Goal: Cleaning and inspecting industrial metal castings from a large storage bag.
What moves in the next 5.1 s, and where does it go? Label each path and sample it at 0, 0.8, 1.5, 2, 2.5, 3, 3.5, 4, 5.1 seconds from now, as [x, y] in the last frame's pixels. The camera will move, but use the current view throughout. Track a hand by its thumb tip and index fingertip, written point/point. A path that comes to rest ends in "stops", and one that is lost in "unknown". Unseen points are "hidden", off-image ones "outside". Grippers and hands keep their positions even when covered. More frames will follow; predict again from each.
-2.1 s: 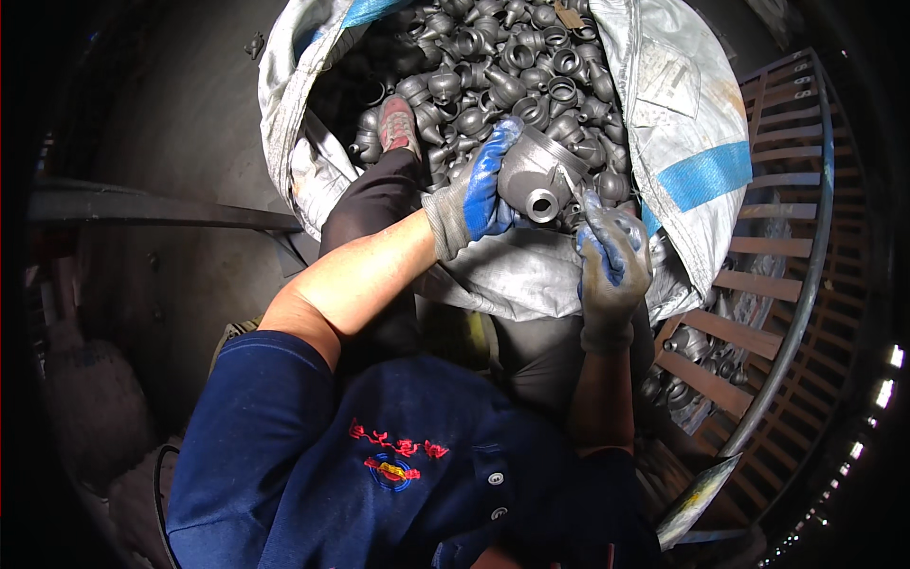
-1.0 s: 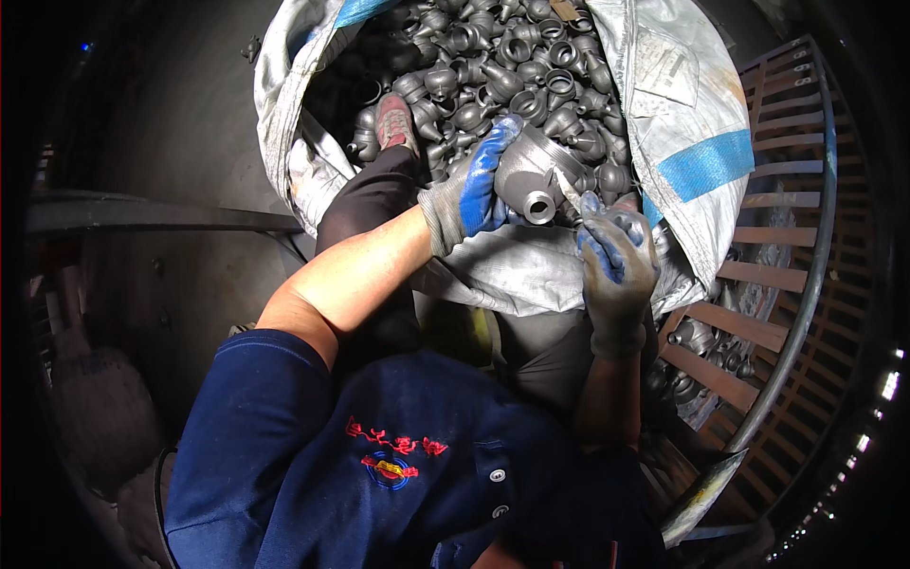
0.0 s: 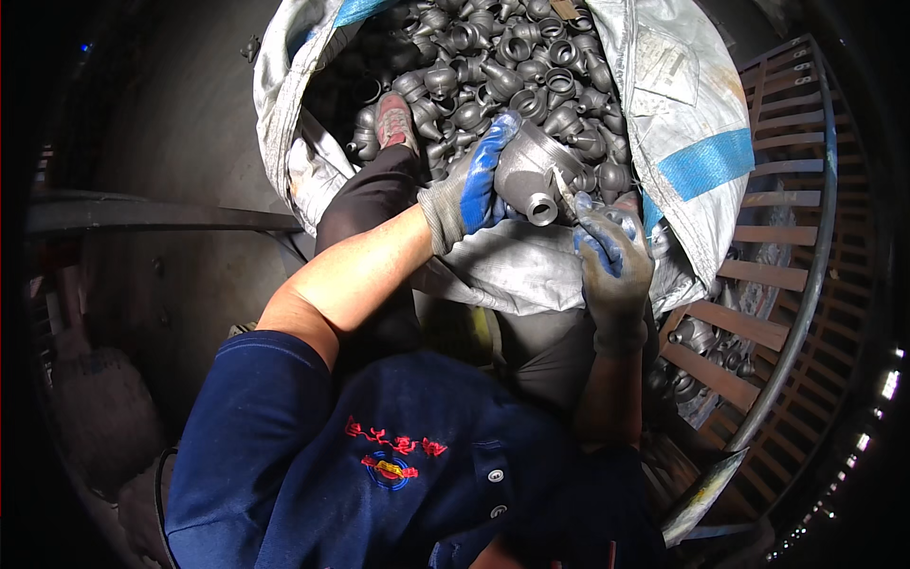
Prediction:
gray metal casting with narrow spout: [536, 171] [537, 171] [536, 171] [534, 169] [537, 172] [533, 168] [532, 173] [536, 175] [526, 194]
thin metal scraper blade: [570, 201] [598, 205] [572, 205] [572, 204] [570, 208] [580, 200] [570, 202] [627, 199] hidden
left hand: [508, 116]/[547, 132] [509, 119]/[550, 137] [507, 112]/[544, 123] [507, 113]/[545, 126] [508, 116]/[546, 125] [505, 113]/[544, 124] [506, 116]/[544, 130] [514, 121]/[551, 136] [529, 155]/[565, 165]
right hand: [584, 239]/[590, 220] [601, 244]/[599, 218] [586, 239]/[590, 213] [586, 241]/[584, 212] [583, 242]/[580, 213] [586, 236]/[588, 204] [590, 243]/[590, 206] [597, 210]/[610, 178] [561, 211]/[571, 194]

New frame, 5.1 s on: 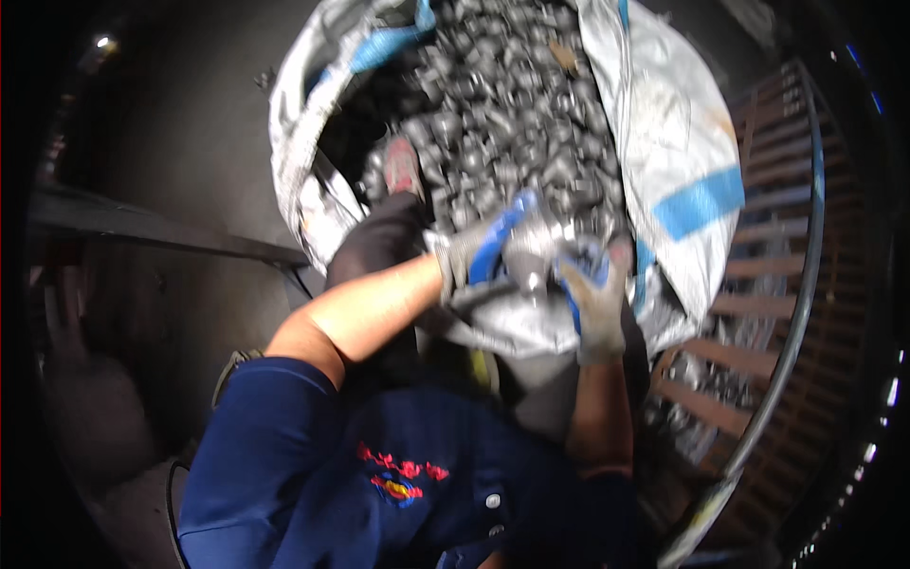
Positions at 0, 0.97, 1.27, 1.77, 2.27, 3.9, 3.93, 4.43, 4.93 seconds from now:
gray metal casting with narrow spout: [532, 250] [534, 287] [541, 301] [546, 305] [549, 276] [545, 222] stops
left hand: [536, 216]/[567, 224] [527, 269]/[539, 243] [527, 307]/[558, 278] [530, 303]/[554, 289] [541, 264]/[550, 266] [538, 263]/[559, 252] [538, 261]/[556, 251] [525, 275]/[554, 263] [531, 279]/[555, 268]
right hand: [562, 266]/[572, 251] [545, 307]/[552, 292] [554, 311]/[559, 300] [551, 316]/[556, 303] [593, 271]/[596, 250] [566, 289]/[570, 261] [565, 288]/[568, 259] [561, 291]/[563, 266] [566, 292]/[557, 266]

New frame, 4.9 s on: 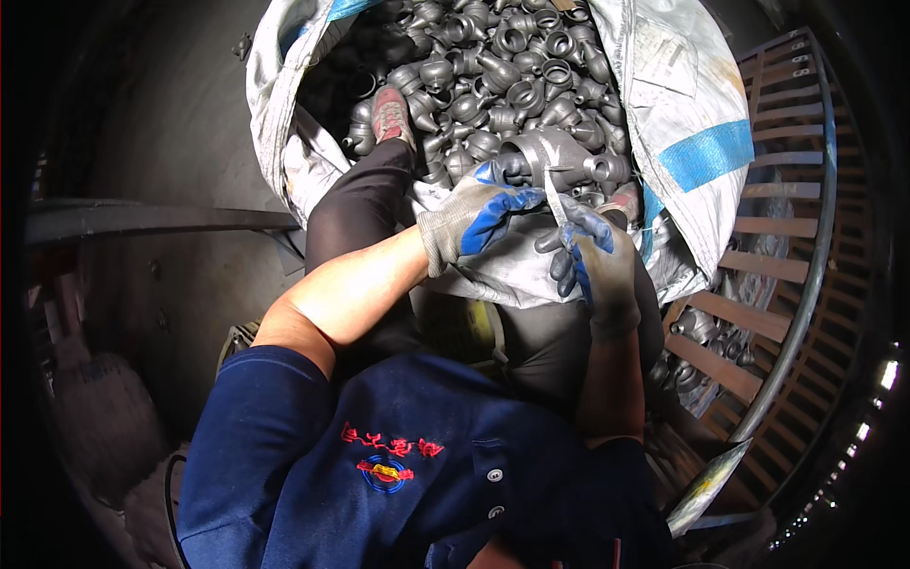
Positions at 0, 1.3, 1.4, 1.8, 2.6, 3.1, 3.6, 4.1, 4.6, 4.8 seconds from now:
gray metal casting with narrow spout: [547, 159] [545, 163] [545, 162] [544, 165] [548, 179] [547, 195] [553, 199] [579, 215] [581, 201] [563, 207]
thin metal scraper blade: [556, 203] [561, 195] [560, 194] [561, 195] [625, 197] [609, 210] [612, 215] [631, 216] [641, 229] [608, 227]
left hand: [530, 219]/[556, 206] [547, 199]/[560, 176] [540, 205]/[557, 179] [537, 212]/[556, 189] [542, 199]/[555, 187] [537, 200]/[544, 195] [542, 213]/[546, 202] [554, 229]/[569, 200] [567, 210]/[571, 181] [550, 210]/[555, 201]
right hand: [570, 233]/[558, 204] [568, 229]/[569, 197] [568, 227]/[570, 195] [572, 229]/[572, 196] [605, 232]/[599, 197] [569, 241]/[585, 193] [569, 226]/[587, 196] [586, 229]/[605, 206] [591, 228]/[615, 209] [567, 229]/[590, 204]

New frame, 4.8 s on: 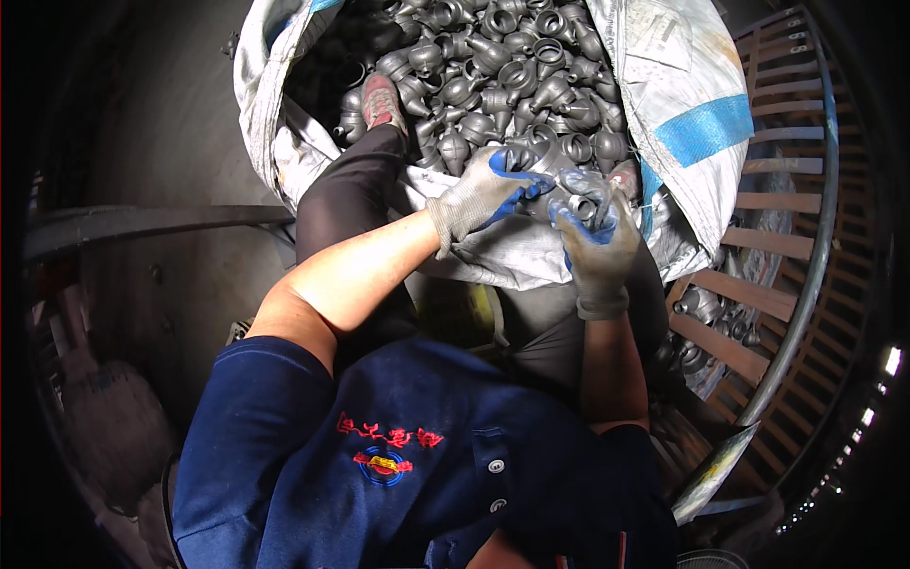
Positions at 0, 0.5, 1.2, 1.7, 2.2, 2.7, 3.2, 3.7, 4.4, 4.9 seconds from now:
gray metal casting with narrow spout: [557, 185] [550, 194] [544, 212] [562, 211] [520, 197] [522, 182] [532, 176] [542, 184] [542, 152] [530, 153]
thin metal scraper blade: [604, 203] [623, 167] hidden hidden hidden hidden hidden hidden [613, 180] [625, 179]
left hand: [544, 188]/[549, 179] [531, 193]/[543, 193] [541, 215]/[558, 198] [549, 207]/[564, 202] [501, 209]/[501, 209] [504, 182]/[506, 187] [522, 194]/[524, 164] [527, 211]/[542, 177] [497, 144]/[508, 142] [472, 154]/[491, 134]
right hand: [562, 207]/[584, 180] [586, 193]/[588, 170] [553, 218]/[570, 182] [559, 227]/[565, 184] [527, 223]/[545, 170] [550, 202]/[564, 175] [532, 209]/[555, 176] [550, 200]/[570, 171] [591, 180]/[584, 170] [588, 186]/[581, 174]

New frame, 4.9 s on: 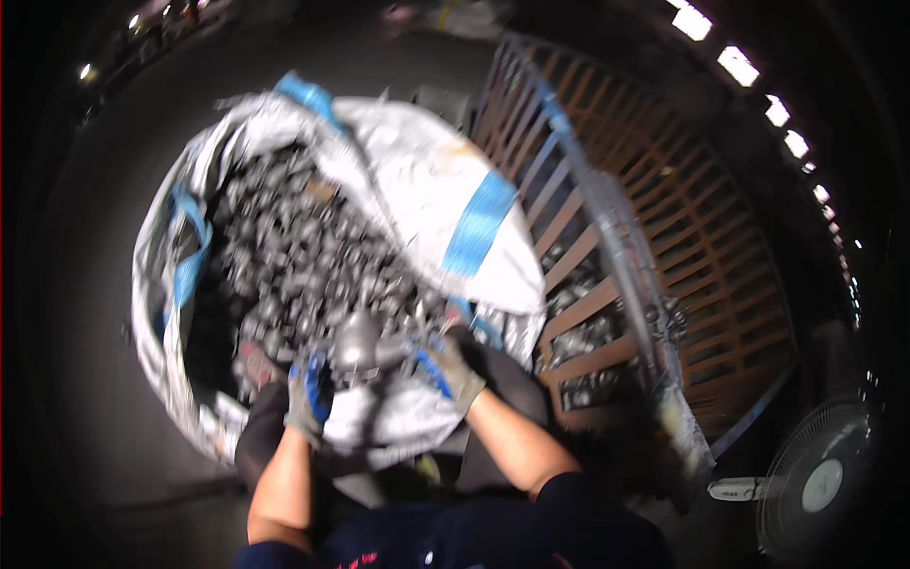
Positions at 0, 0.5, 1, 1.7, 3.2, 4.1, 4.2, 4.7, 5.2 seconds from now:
gray metal casting with narrow spout: [361, 347] [372, 339] [375, 346] [379, 348] [369, 347] [366, 310] [387, 280] [672, 278] hidden
left hand: [326, 370]/[329, 350] [328, 338]/[340, 330] [332, 335]/[343, 342] [335, 337]/[349, 344] [333, 335]/[358, 331] [299, 316]/[310, 295] [332, 277]/[346, 249] [676, 247]/[657, 238] [561, 272]/[558, 253]
right hand: [411, 342]/[404, 337] [423, 330]/[418, 332] [427, 325]/[420, 331] [429, 323]/[425, 324] [425, 333]/[410, 369] [431, 340]/[423, 341] [411, 345]/[400, 340] [366, 412]/[355, 407] [404, 337]/[397, 330]

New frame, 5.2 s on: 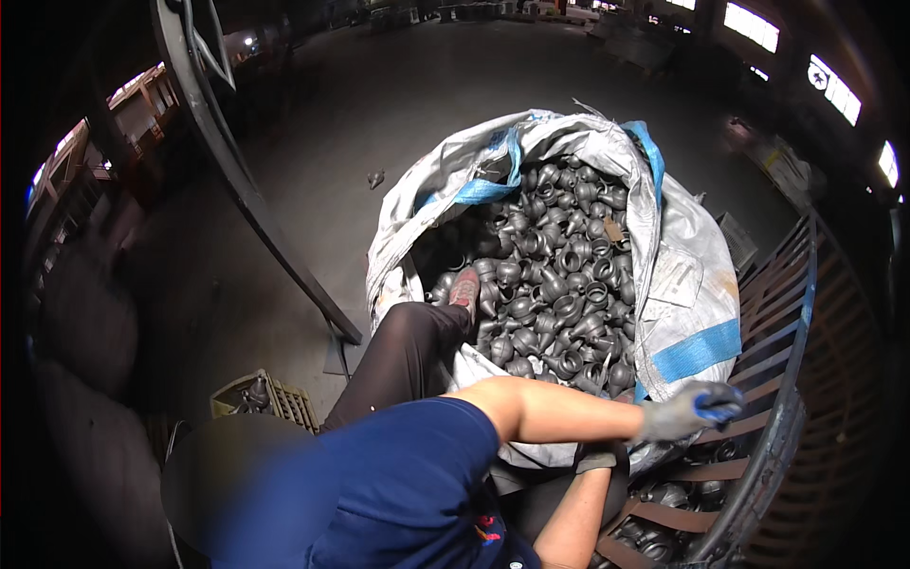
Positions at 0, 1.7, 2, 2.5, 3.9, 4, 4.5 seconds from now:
thin metal scraper blade: hidden hidden hidden hidden [597, 346] [603, 352] [577, 361]
gray metal casting with narrow spout: [519, 368] [537, 384] [540, 387] [554, 387] [530, 324] [533, 326] [532, 334]
left hand: [722, 407]/[731, 392] [518, 381]/[519, 376] [549, 374]/[546, 373] [532, 397]/[546, 391] [518, 298]/[535, 300] [518, 299]/[538, 301] [530, 299]/[547, 287]
right hand: [581, 366]/[580, 359] [583, 394]/[577, 389] [584, 389]/[584, 382] [560, 384]/[560, 374] [567, 361]/[574, 349] [577, 364]/[581, 353] [553, 382]/[554, 373]

